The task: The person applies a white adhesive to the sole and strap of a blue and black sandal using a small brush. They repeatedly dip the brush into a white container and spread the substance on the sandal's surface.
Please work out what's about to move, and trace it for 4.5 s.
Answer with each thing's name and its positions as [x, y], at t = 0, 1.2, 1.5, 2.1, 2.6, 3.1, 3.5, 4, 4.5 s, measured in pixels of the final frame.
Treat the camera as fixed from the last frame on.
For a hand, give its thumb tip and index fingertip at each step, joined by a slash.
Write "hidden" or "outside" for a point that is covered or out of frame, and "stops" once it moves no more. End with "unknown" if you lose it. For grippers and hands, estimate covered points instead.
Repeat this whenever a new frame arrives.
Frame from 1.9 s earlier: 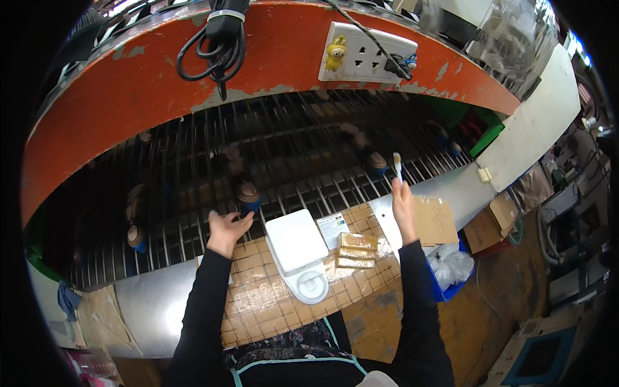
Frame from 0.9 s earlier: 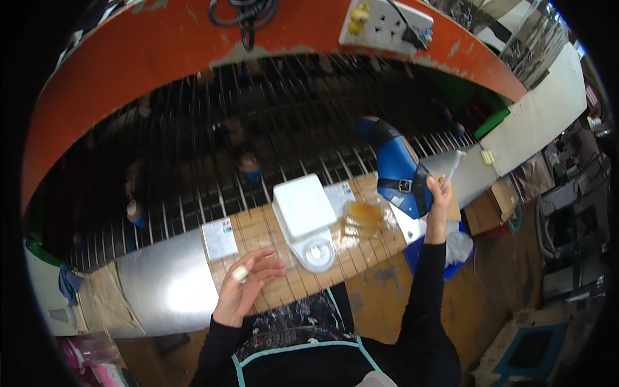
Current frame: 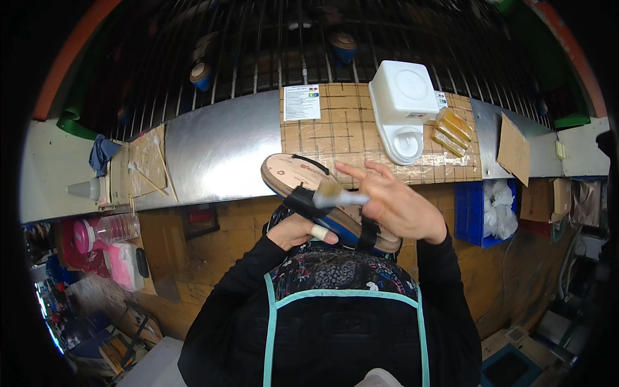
blue and black sandal on a last: [324, 205] [246, 154] [235, 130] [325, 142] [359, 131] [358, 135] [363, 135] stops
small white-handled brush: [346, 197] [419, 155] [419, 148] [418, 156] [399, 134] [413, 89] [415, 98] [412, 108] [421, 105]
left hand: [334, 245]/[347, 196] [240, 185]/[203, 99] [259, 161]/[209, 111] [317, 126]/[298, 89] [361, 135]/[354, 122] [356, 138]/[359, 132] [361, 135]/[365, 131] [361, 132]/[367, 124] [364, 133]/[372, 125]
right hand: [357, 208]/[334, 186] [429, 163]/[433, 161] [429, 155]/[432, 153] [427, 163]/[424, 165] [408, 148]/[416, 137] [423, 110]/[430, 100] [430, 114]/[440, 103] [435, 124]/[441, 111] [441, 122]/[449, 108]

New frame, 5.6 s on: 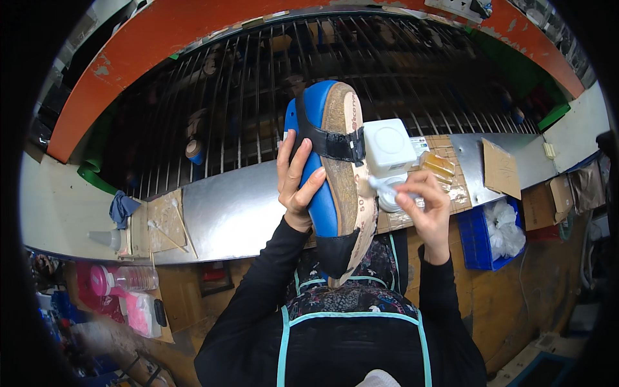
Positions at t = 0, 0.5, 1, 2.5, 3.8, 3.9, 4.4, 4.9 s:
blue and black sandal on a last: [334, 179] [329, 182] [327, 182] [331, 175] [311, 165] [311, 164] [313, 156] [321, 152]
small white-handled brush: [389, 190] [373, 187] [368, 173] [381, 212] [368, 185] [368, 180] [372, 196] [385, 204]
left hand: [347, 176]/[322, 169] [336, 181]/[329, 176] [334, 184]/[337, 182] [338, 169]/[328, 161] [323, 162]/[304, 145] [321, 161]/[304, 144] [317, 147]/[303, 126] [324, 145]/[310, 119]
right hand: [395, 196]/[395, 185] [387, 198]/[390, 186] [385, 190]/[391, 176] [389, 220]/[393, 209] [380, 195]/[382, 185] [381, 190]/[384, 179] [383, 205]/[385, 192] [393, 213]/[395, 203]

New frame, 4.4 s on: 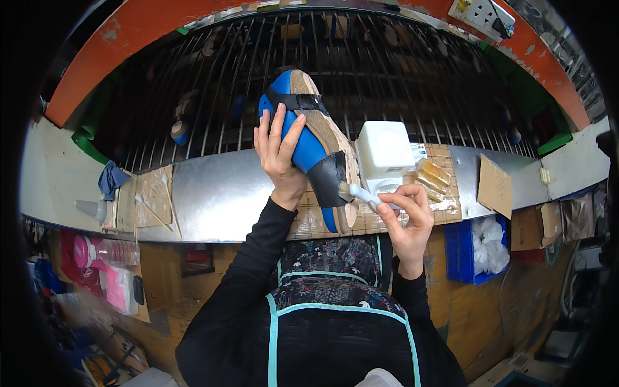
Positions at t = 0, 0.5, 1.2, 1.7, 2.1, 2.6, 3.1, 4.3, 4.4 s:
blue and black sandal on a last: [311, 147] [320, 144] [318, 141] [334, 143] [341, 144] [346, 175] [352, 196] [296, 156] [296, 156]
small white-handled brush: [367, 195] [378, 205] [374, 191] [383, 171] [372, 147] [373, 163] [385, 179] [352, 204] [352, 201]
left hand: [317, 139]/[306, 116] [323, 138]/[314, 110] [312, 139]/[306, 108] [324, 148]/[320, 117] [337, 190]/[332, 141] [342, 230]/[351, 188] [343, 246]/[357, 214] [288, 152]/[289, 128] [290, 153]/[291, 129]
right hand: [376, 205]/[380, 193] [385, 215]/[388, 205] [380, 203]/[386, 194] [386, 184]/[392, 173] [378, 160]/[383, 147] [377, 172]/[380, 160] [386, 185]/[390, 175] [361, 214]/[364, 206] [361, 211]/[364, 204]

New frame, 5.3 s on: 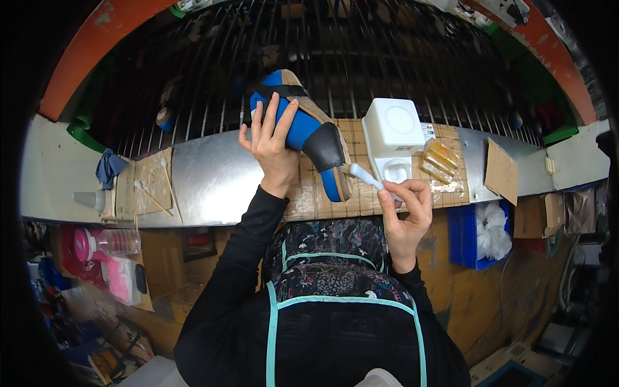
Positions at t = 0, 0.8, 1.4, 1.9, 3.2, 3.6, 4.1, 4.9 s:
blue and black sandal on a last: [305, 131] [259, 131] [284, 175] [321, 167] [339, 167] [342, 165] [334, 173] [327, 166]
small white-handled brush: [368, 178] [416, 180] [406, 180] [405, 170] [369, 128] [374, 141] [368, 166] [355, 149]
left hand: [295, 126]/[298, 100] [292, 156]/[277, 111] [237, 150]/[313, 146] [291, 145]/[322, 149] [336, 175]/[332, 146] [332, 157]/[339, 135] [316, 140]/[343, 144] [318, 151]/[322, 148]
right hand: [377, 192]/[385, 183] [426, 195]/[429, 191] [418, 184]/[421, 182] [417, 180]/[423, 174] [383, 140]/[388, 129] [391, 150]/[396, 137] [380, 174]/[382, 166] [371, 163]/[378, 152]

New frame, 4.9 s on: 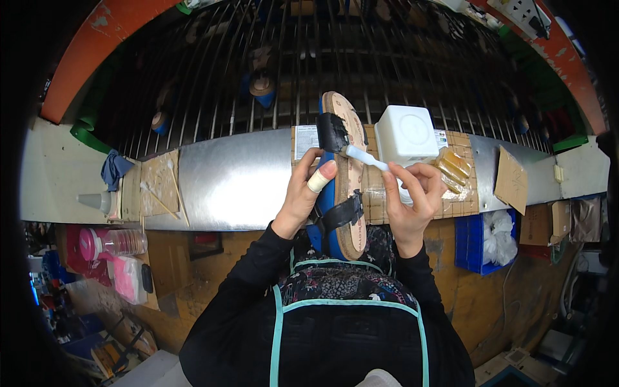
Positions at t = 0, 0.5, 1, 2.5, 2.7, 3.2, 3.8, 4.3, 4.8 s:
blue and black sandal on a last: [339, 176] [337, 166] [338, 160] [325, 172] [325, 170] [332, 165] [341, 171] [324, 199] [334, 232]
small white-handled brush: [368, 160] [369, 180] [373, 194] [372, 202] [373, 196] [378, 191] [389, 199] [349, 199] [343, 209]
left hand: [331, 161]/[334, 156] [323, 145]/[333, 137] [329, 137]/[334, 137] [326, 159]/[318, 142] [327, 160]/[318, 141] [333, 152]/[325, 132] [331, 130]/[348, 139] [316, 162]/[352, 172] [321, 194]/[363, 226]
right hand: [384, 175]/[392, 164] [383, 190]/[388, 178] [389, 200]/[392, 189] [387, 212]/[390, 204] [389, 205]/[393, 195] [394, 203]/[399, 191] [398, 206]/[402, 193] [360, 201]/[360, 187] [358, 205]/[353, 192]

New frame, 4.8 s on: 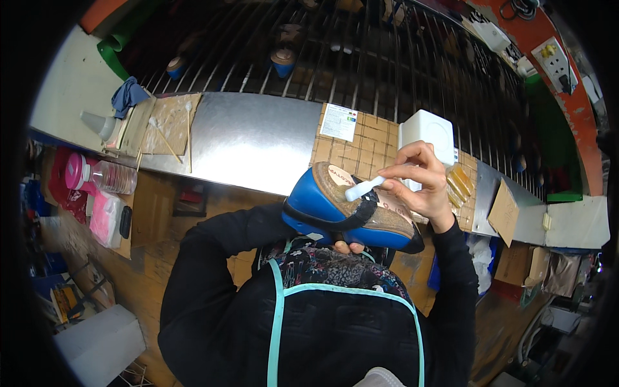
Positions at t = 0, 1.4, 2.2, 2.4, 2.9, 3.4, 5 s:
blue and black sandal on a last: [350, 208] [349, 142] [379, 153] [370, 143] [355, 123] [378, 88] [407, 86]
small white-handled brush: [367, 187] [426, 196] [421, 128] [392, 135] [369, 157] [417, 204] [439, 204]
left hand: [347, 168]/[380, 208] [317, 112]/[347, 120] [349, 127]/[373, 125] [344, 111]/[371, 108] [322, 97]/[351, 104] [355, 80]/[383, 99] unknown
right hand: [381, 187]/[381, 172] [433, 207]/[435, 206] [431, 146]/[436, 139] [412, 146]/[420, 135] [385, 175]/[390, 163] [417, 213]/[405, 206] [441, 213]/[445, 211]

